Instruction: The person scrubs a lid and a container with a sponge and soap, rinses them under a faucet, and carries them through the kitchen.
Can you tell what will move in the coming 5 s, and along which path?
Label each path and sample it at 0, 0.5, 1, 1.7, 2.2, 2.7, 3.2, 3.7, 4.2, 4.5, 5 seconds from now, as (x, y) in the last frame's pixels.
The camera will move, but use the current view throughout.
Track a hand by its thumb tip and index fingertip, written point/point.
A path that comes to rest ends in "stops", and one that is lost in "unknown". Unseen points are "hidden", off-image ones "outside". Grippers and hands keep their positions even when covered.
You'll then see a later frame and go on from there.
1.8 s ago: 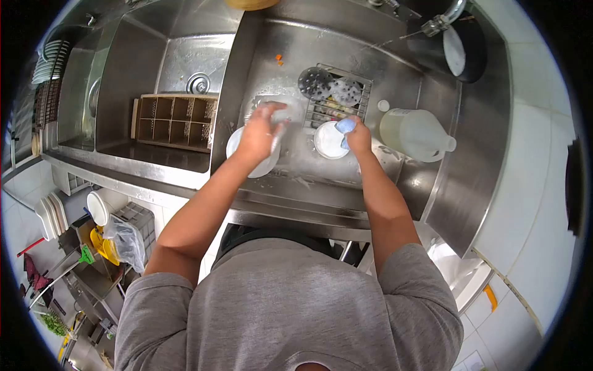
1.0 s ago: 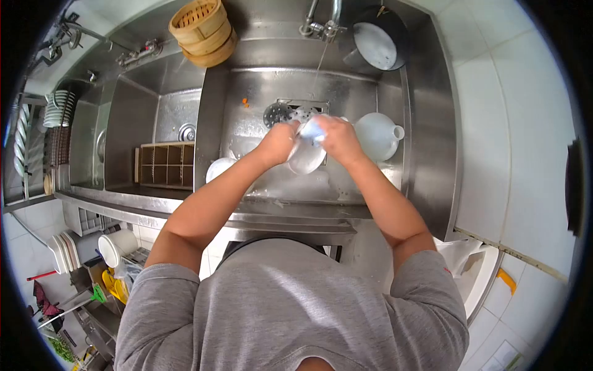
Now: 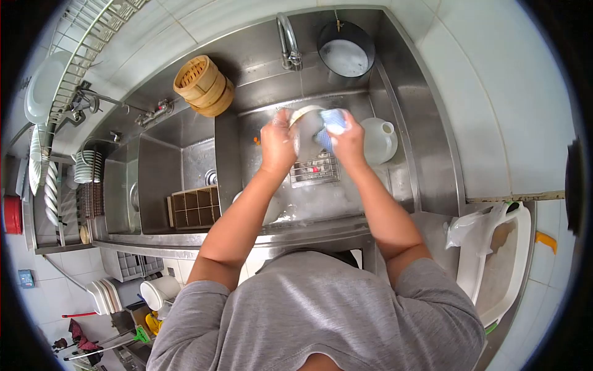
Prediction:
round white plastic lid: (309, 132) (314, 149) (310, 153) (310, 144) (312, 157) (313, 160) (312, 173) (301, 186) (280, 184) (292, 167) (361, 216)
blue sponge: (331, 126) (322, 151) (340, 196) stops
printed paper label: hidden hidden (310, 152) (306, 140) (308, 152) (310, 163) (312, 175) (297, 189) (270, 186) (286, 167) (362, 223)
left hand: (299, 118)/(295, 115) (307, 155)/(305, 145) (306, 164)/(308, 149) (304, 149)/(301, 137) (309, 170)/(303, 157) (308, 173)/(303, 155) (305, 180)/(302, 160) (288, 193)/(299, 172) (261, 180)/(275, 167) (273, 169)/(286, 159) (351, 234)/(356, 211)
right hand: (326, 127)/(331, 113) (326, 147)/(314, 131) (329, 152)/(322, 132) (303, 164)/(309, 147) (312, 158)/(312, 145) (313, 162)/(320, 152) (316, 159)/(316, 156) (299, 167)/(300, 163) (291, 218)/(285, 208) (314, 219)/(315, 218) (356, 238)/(394, 205)

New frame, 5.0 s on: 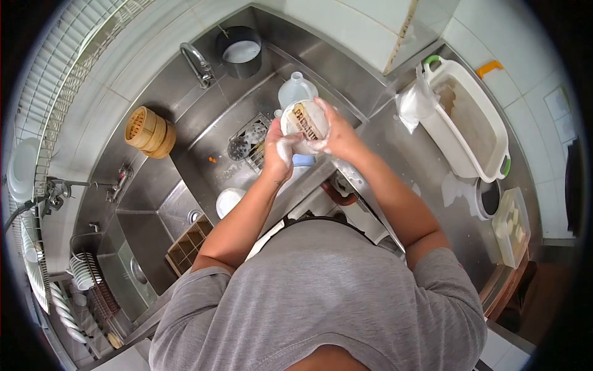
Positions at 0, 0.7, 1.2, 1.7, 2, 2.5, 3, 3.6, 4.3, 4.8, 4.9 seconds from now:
round white plastic lid: (305, 125) (398, 134) (409, 158) (432, 165) (409, 159) (430, 166) (367, 139) (267, 136) (254, 141) (258, 157) (258, 157)
translucent detergent jug: (297, 93) (297, 93) (297, 93) (297, 93) (297, 93) (297, 93) (297, 93) (295, 101) (309, 130) (294, 119) (296, 110)
printed paper label: (305, 122) (383, 130) (492, 201) hidden hidden hidden hidden hidden hidden hidden hidden
left hand: (302, 133)/(294, 116) (381, 144)/(375, 127) (388, 161)/(387, 145) (413, 171)/(411, 153) (391, 167)/(388, 148) (419, 172)/(417, 153) (355, 137)/(350, 130) (255, 137)/(259, 140) (245, 144)/(250, 146) (237, 164)/(230, 164) (242, 165)/(236, 163)
right hand: (311, 140)/(318, 97) (393, 138)/(393, 134) (489, 201)/(491, 201) (421, 166)/(426, 156) (516, 185)/(521, 182) (425, 171)/(424, 159) (502, 169)/(510, 158) (298, 89)/(303, 86) (269, 139)/(276, 136) (273, 104)/(281, 102) (284, 93)/(291, 93)

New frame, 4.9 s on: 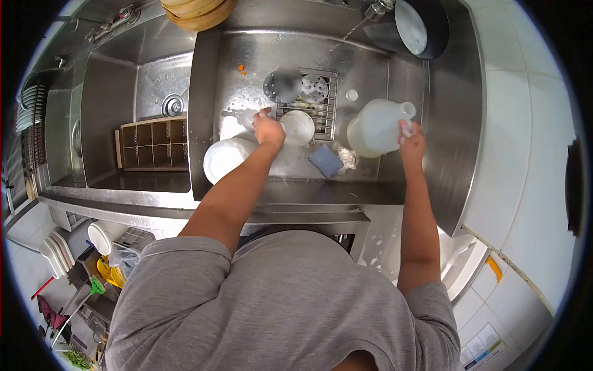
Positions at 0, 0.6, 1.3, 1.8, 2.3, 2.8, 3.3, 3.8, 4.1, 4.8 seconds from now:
round white plastic lid: (296, 128) (300, 128) (391, 253) (390, 269) stops
blue sponge: (325, 160) (324, 151) (404, 275) (386, 274) (388, 280) (385, 274) (401, 258) (397, 264) (409, 279) (406, 278)
left hand: (273, 120)/(268, 108) (306, 142)/(292, 107) (394, 246)/(405, 233) (377, 275)/(402, 258) (377, 274)/(404, 256) (378, 274)/(404, 256) (378, 273)/(405, 256) (376, 271)/(405, 254) (378, 275)/(405, 253) (377, 267)/(405, 252)
right hand: (395, 121)/(397, 123) (325, 156)/(329, 145) (405, 276)/(419, 271) (389, 273)/(397, 270) (391, 278)/(394, 276) (388, 275)/(392, 272) (398, 265)/(402, 259) (388, 267)/(392, 261) (401, 270)/(410, 267) (386, 267)/(390, 264)

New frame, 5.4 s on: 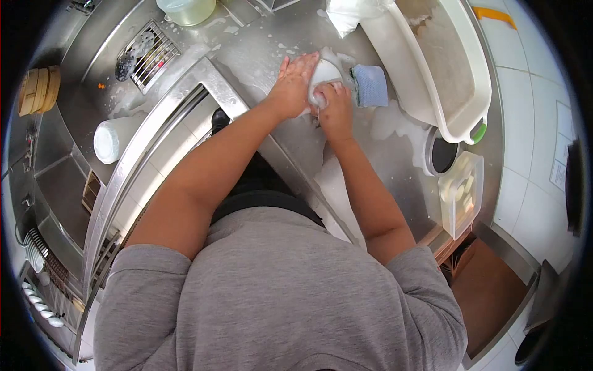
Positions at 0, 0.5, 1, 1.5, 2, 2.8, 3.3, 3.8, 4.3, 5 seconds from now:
round white plastic lid: (322, 83) (321, 84) (319, 83) (318, 82) (318, 84) (303, 84) (312, 100) (311, 101) (308, 102) (295, 83)
blue sponge: (370, 86) (370, 86) (370, 86) (370, 86) (370, 86) (315, 64) (370, 73) stops
right hand: (318, 93)/(319, 88) (327, 73)/(330, 72) (332, 79)/(330, 73) (322, 63)/(323, 57) (322, 69)/(322, 65) (322, 75)/(322, 64) (317, 100)/(332, 81) (322, 96)/(333, 79) (322, 97)/(330, 81) (361, 79)/(380, 67)

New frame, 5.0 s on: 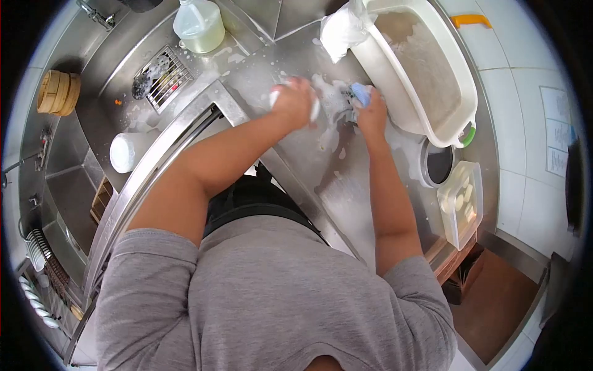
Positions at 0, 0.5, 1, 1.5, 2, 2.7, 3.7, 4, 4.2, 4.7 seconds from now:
round white plastic lid: (295, 104) (292, 100) (296, 94) (294, 113) (311, 130) (303, 110) (285, 94) stops
blue sponge: (359, 95) (337, 108) (361, 94) (361, 94) (361, 94) (346, 73) (326, 104) (299, 100) (299, 84) (303, 107)
left hand: (314, 121)/(312, 90) (285, 112)/(289, 80) (295, 116)/(301, 65) (295, 126)/(296, 93) (318, 138)/(316, 117) (307, 108)/(297, 93) (298, 120)/(300, 74) (282, 118)/(294, 71) (283, 118)/(292, 68) (284, 115)/(288, 66)
right hand: (353, 98)/(369, 86) (333, 111)/(348, 97) (307, 94)/(314, 88) (300, 114)/(305, 104) (356, 123)/(359, 113) (334, 76)/(348, 63) (325, 105)/(334, 99) (297, 103)/(302, 95) (301, 92)/(301, 82) (305, 106)/(304, 93)

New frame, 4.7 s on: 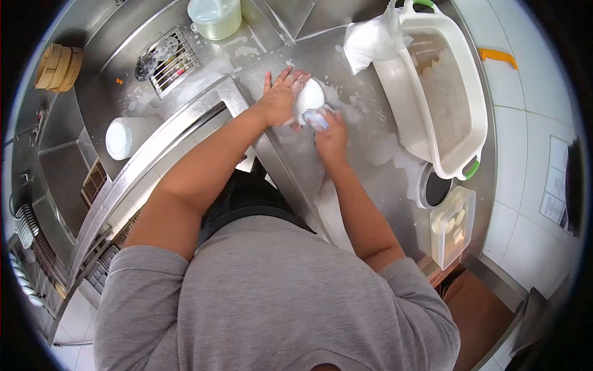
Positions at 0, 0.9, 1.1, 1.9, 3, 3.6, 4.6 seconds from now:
round white plastic lid: (304, 100) (305, 99) (304, 99) (306, 95) (308, 84) stops
blue sponge: (316, 119) (321, 92) (326, 95) (311, 120) (322, 79) (309, 100) (312, 88)
left hand: (295, 124)/(307, 72) (297, 125)/(305, 73) (298, 123)/(305, 71) (298, 123)/(305, 70) (304, 64)/(311, 52) (302, 67)/(305, 58) (303, 66)/(304, 60)
right hand: (318, 117)/(319, 103) (317, 94)/(323, 88) (320, 94)/(327, 91) (315, 127)/(313, 114) (329, 84)/(326, 72) (314, 107)/(305, 96) (311, 98)/(302, 88)

